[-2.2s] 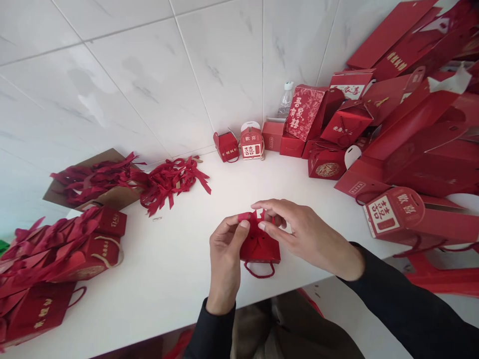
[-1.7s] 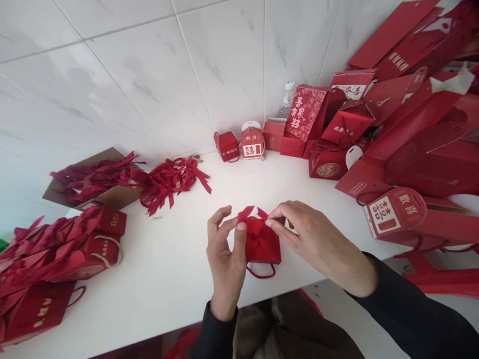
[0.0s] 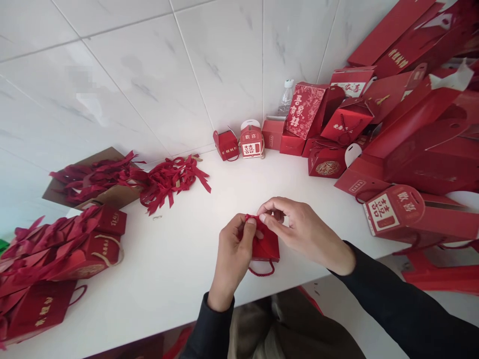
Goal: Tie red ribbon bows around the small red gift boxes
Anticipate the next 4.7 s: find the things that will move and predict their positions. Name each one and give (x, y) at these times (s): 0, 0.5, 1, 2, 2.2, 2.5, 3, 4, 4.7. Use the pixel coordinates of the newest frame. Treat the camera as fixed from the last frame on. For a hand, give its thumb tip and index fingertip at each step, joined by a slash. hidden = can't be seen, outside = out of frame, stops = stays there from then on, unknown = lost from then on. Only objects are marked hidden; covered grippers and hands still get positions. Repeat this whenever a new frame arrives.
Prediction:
red satin ribbon: (253, 221) (254, 220) (257, 227) (256, 229) (257, 228) (255, 229) (261, 236) (262, 234) (258, 237)
left hand: (256, 217)/(259, 231) (253, 212)/(264, 219) (260, 228)/(261, 226) (253, 235)/(256, 231) (252, 235)/(258, 234) (249, 239)/(251, 239) (246, 245)/(243, 250) (254, 257)/(260, 255) (246, 252)/(246, 244)
right hand: (264, 215)/(258, 219) (263, 218)/(259, 221) (267, 234)/(259, 223) (261, 225)/(252, 227) (261, 226)/(253, 230) (267, 223)/(266, 228) (281, 227)/(280, 231) (272, 222)/(272, 227) (272, 226)/(270, 227)

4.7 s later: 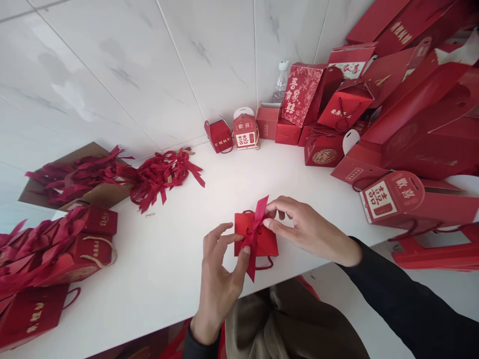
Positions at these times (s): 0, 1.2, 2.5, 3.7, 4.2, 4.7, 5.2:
left hand: (242, 247)/(241, 239) (240, 241)/(244, 243) (243, 230)/(247, 223) (242, 242)/(246, 242) (243, 243)/(246, 242) (248, 241)/(252, 238) (251, 240)/(256, 236)
right hand: (268, 220)/(266, 221) (261, 210)/(261, 214) (274, 227)/(274, 221) (273, 215)/(274, 222) (264, 229)/(260, 235) (263, 251)/(269, 256) (254, 210)/(257, 215)

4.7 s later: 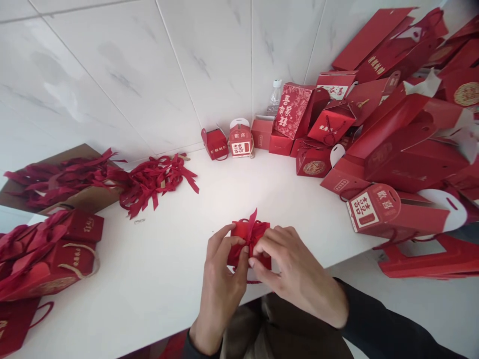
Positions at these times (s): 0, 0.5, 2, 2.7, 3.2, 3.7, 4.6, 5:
small red gift box with cord handles: (250, 245) (252, 248) (252, 248) (251, 250) (257, 250) (260, 256) (265, 259) (267, 262)
red satin ribbon: (250, 239) (254, 244) (252, 246) (250, 245) (258, 248) (259, 252) stops
left hand: (242, 248)/(246, 246) (245, 247)/(249, 244) (236, 259)/(229, 243) (240, 264)/(228, 247) (244, 263)/(245, 263) (242, 256)/(238, 245) (248, 260)/(253, 261) (244, 244)/(249, 240)
right hand: (256, 260)/(262, 265) (248, 218)/(251, 223) (276, 224)/(272, 215) (278, 254)/(276, 240) (272, 264)/(270, 264) (265, 227)/(253, 215) (281, 243)/(274, 245) (271, 232)/(263, 230)

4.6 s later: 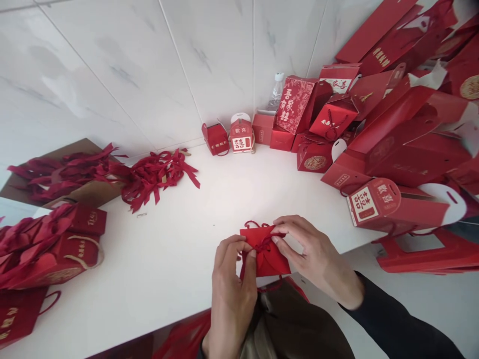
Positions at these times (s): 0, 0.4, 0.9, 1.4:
left hand: (248, 252)/(253, 253) (244, 237)/(249, 233) (244, 245)/(245, 236) (245, 260)/(254, 256)
right hand: (280, 236)/(274, 238) (271, 225)/(263, 224) (285, 231)/(281, 225) (283, 239)/(273, 233)

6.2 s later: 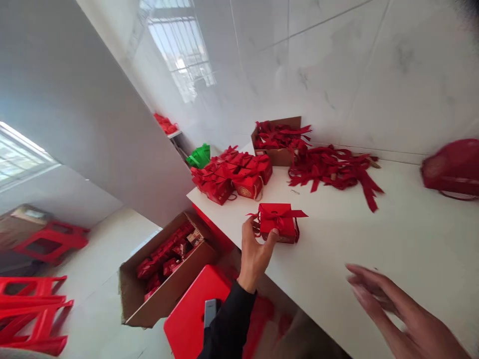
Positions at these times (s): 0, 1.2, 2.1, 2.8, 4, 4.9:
small red gift box with cord handles: (277, 222) (287, 227) (283, 227) (290, 230) (286, 233) (236, 207)
red satin ribbon: (277, 214) (288, 223) (284, 225) (292, 230) (286, 227) (237, 201)
left hand: (270, 228)/(256, 217) (284, 223)/(285, 222) (276, 223)/(274, 223) (286, 230)/(288, 228) (255, 225)/(257, 218) (249, 216)/(213, 196)
right hand: (352, 291)/(342, 275) (294, 223)/(291, 221) (295, 226)/(292, 225) (296, 232)/(294, 230) (315, 225)/(312, 215) (318, 244)/(311, 238)

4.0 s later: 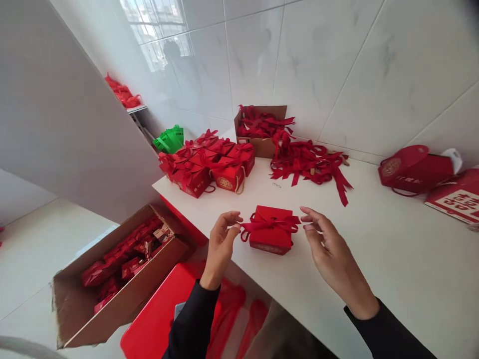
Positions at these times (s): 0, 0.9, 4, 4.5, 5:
small red gift box with cord handles: (271, 229) (216, 202) hidden hidden hidden
red satin ribbon: (271, 223) (218, 195) hidden hidden hidden
red gift box with untied ribbon: hidden hidden outside hidden (440, 300)
left hand: (238, 222)/(240, 214) (231, 212)/(188, 189) unknown
right hand: (303, 222)/(297, 210) (302, 240)/(293, 233) unknown

